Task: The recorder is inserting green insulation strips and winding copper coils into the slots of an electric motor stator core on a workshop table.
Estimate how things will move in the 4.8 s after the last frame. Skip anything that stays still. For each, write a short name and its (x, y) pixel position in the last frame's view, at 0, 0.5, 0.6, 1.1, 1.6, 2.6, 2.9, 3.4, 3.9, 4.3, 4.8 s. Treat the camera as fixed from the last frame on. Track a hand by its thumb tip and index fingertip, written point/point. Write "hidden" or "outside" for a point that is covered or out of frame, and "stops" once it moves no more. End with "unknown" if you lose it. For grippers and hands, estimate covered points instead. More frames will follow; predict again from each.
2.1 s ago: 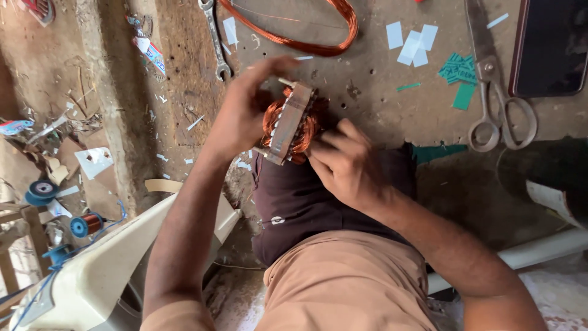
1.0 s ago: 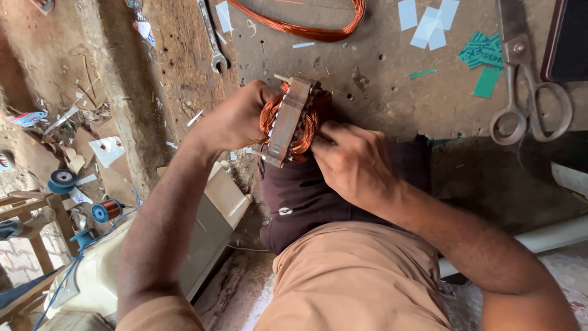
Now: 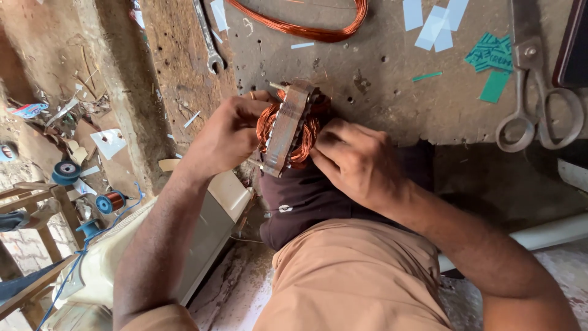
motor stator with copper windings: (288, 128) (287, 125) (290, 125) (287, 134) (283, 136) (276, 137) (273, 140) (274, 139) (278, 142) (279, 138) (283, 140)
white insulation paper strip: (413, 15) (413, 15) (413, 15) (413, 15) (413, 15) (413, 15) (413, 15) (413, 15) (413, 15) (413, 15) (384, 65)
left hand: (279, 131)/(295, 123) (281, 131)/(293, 124) (280, 136)/(295, 124) (282, 136)/(290, 123) (273, 138)/(284, 119) (269, 136)/(273, 129) (274, 128)/(280, 97) (266, 127)/(287, 99) (271, 132)/(293, 101) (266, 129)/(293, 99) (268, 124)/(264, 83)
right hand: (314, 150)/(316, 141) (315, 146)/(319, 138) (314, 146)/(318, 138) (311, 152)/(312, 135) (311, 149)/(310, 136) (309, 156)/(308, 134) (304, 153)/(301, 135) (301, 164)/(294, 151) (310, 159)/(295, 157) (332, 161)/(318, 161) (362, 112)/(378, 78)

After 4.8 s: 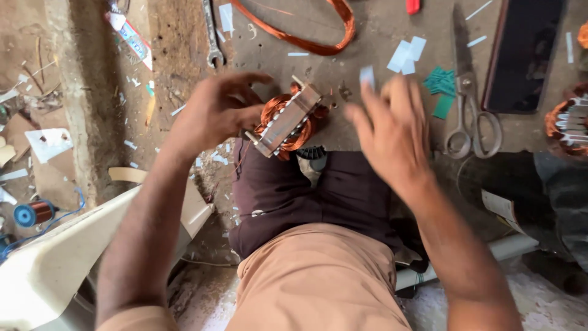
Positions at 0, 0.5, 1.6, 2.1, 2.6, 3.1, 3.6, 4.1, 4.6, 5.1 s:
white insulation paper strip: (367, 77) (330, 181) hidden hidden hidden hidden hidden hidden hidden hidden
left hand: (271, 111)/(269, 79) (323, 188)/(322, 167) (215, 79)/(221, 73) (290, 116)/(295, 101) (288, 118)/(303, 98) (280, 123)/(306, 100) (283, 114)/(298, 96) (287, 107)/(300, 95) (290, 122)/(293, 87) (272, 116)/(299, 69)
right hand: (349, 112)/(364, 84) (341, 185)/(342, 172) (313, 146)/(316, 140) (310, 150)/(311, 141) (312, 141)/(312, 140) (309, 147)/(311, 137) (308, 145)/(314, 144) (310, 146)/(307, 140) (323, 140)/(332, 127) (323, 131)/(328, 118)

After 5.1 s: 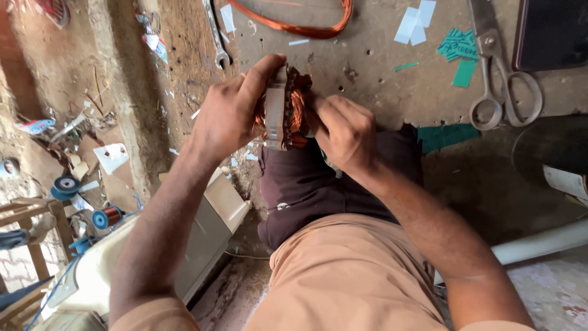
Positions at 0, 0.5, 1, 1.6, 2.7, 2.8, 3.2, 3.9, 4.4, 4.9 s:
left hand: (263, 106)/(276, 55) (262, 104)/(271, 54) (269, 110)/(269, 54) (277, 102)/(274, 42) (272, 99)/(275, 72) (275, 96)/(278, 63) (279, 93)/(278, 62) (277, 124)/(269, 45) (267, 108)/(238, 68) (272, 98)/(282, 115)
right hand: (314, 115)/(315, 101) (311, 108)/(315, 97) (312, 105)/(314, 93) (324, 107)/(317, 96) (313, 92)/(311, 88) (312, 93)/(308, 90) (329, 105)/(313, 96) (308, 122)/(289, 57) (314, 127)/(324, 77) (314, 117)/(316, 89)

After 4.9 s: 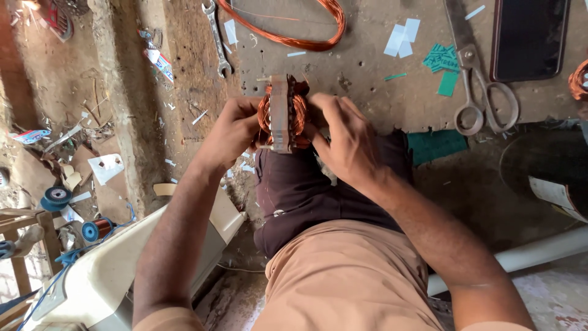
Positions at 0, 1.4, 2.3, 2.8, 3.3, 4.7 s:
left hand: (273, 107)/(282, 123) (279, 109)/(284, 113) (283, 121)/(277, 95) (273, 120)/(276, 117) (274, 122)/(281, 108) (284, 100)/(285, 76)
right hand: (313, 125)/(315, 98) (328, 135)/(316, 117) (316, 117)/(308, 105) (319, 109)/(313, 103) (313, 114)/(310, 103) (311, 117)/(314, 105)

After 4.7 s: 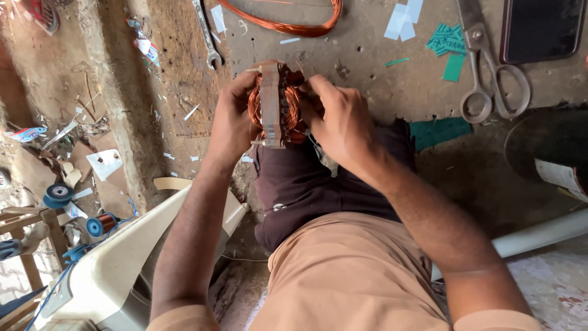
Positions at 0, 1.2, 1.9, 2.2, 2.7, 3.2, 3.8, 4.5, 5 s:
white insulation paper strip: (395, 27) (395, 27) (395, 27) (395, 27) (395, 27) (395, 27) (395, 27) (347, 92) (316, 172)
left hand: (281, 93)/(281, 67) (280, 121)/(283, 104) (260, 124)/(275, 103) (260, 116)/(274, 102) (265, 97)/(267, 88) (277, 101)/(279, 61) (272, 99)/(278, 75) (262, 99)/(240, 63) (312, 178)/(306, 160)
right hand: (309, 109)/(312, 97) (303, 118)/(306, 102) (313, 106)/(310, 99) (315, 103)/(312, 98) (300, 113)/(300, 95) (303, 114)/(308, 100) (300, 117)/(305, 97) (335, 132)/(349, 102) (333, 174)/(327, 163)

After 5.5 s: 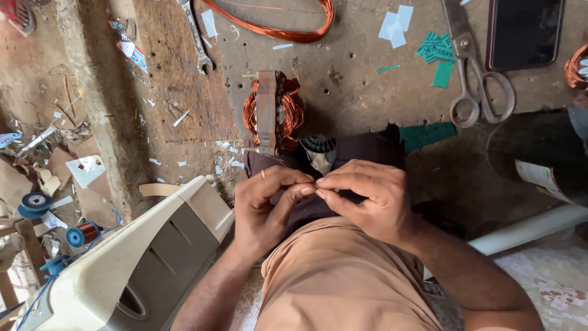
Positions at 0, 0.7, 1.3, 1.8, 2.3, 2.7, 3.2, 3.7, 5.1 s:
motor stator with copper windings: (270, 112) (270, 112) (265, 108) (268, 110) (270, 111) (268, 112) (269, 109) (269, 108) (281, 105)
left hand: (310, 187)/(308, 182) (195, 109)/(200, 109) (272, 104)/(268, 68) (269, 105)/(268, 68) (275, 109)/(268, 68) (276, 109)/(271, 74) (267, 117)/(271, 67) (264, 122)/(271, 69) (267, 85)/(261, 88)
right hand: (322, 191)/(325, 181) (306, 108)/(305, 97) (304, 107)/(300, 99) (302, 106)/(302, 99) (298, 106)/(300, 99) (302, 111)/(313, 94) (292, 93)/(314, 83) (295, 98)/(313, 84) (270, 152)/(271, 142)

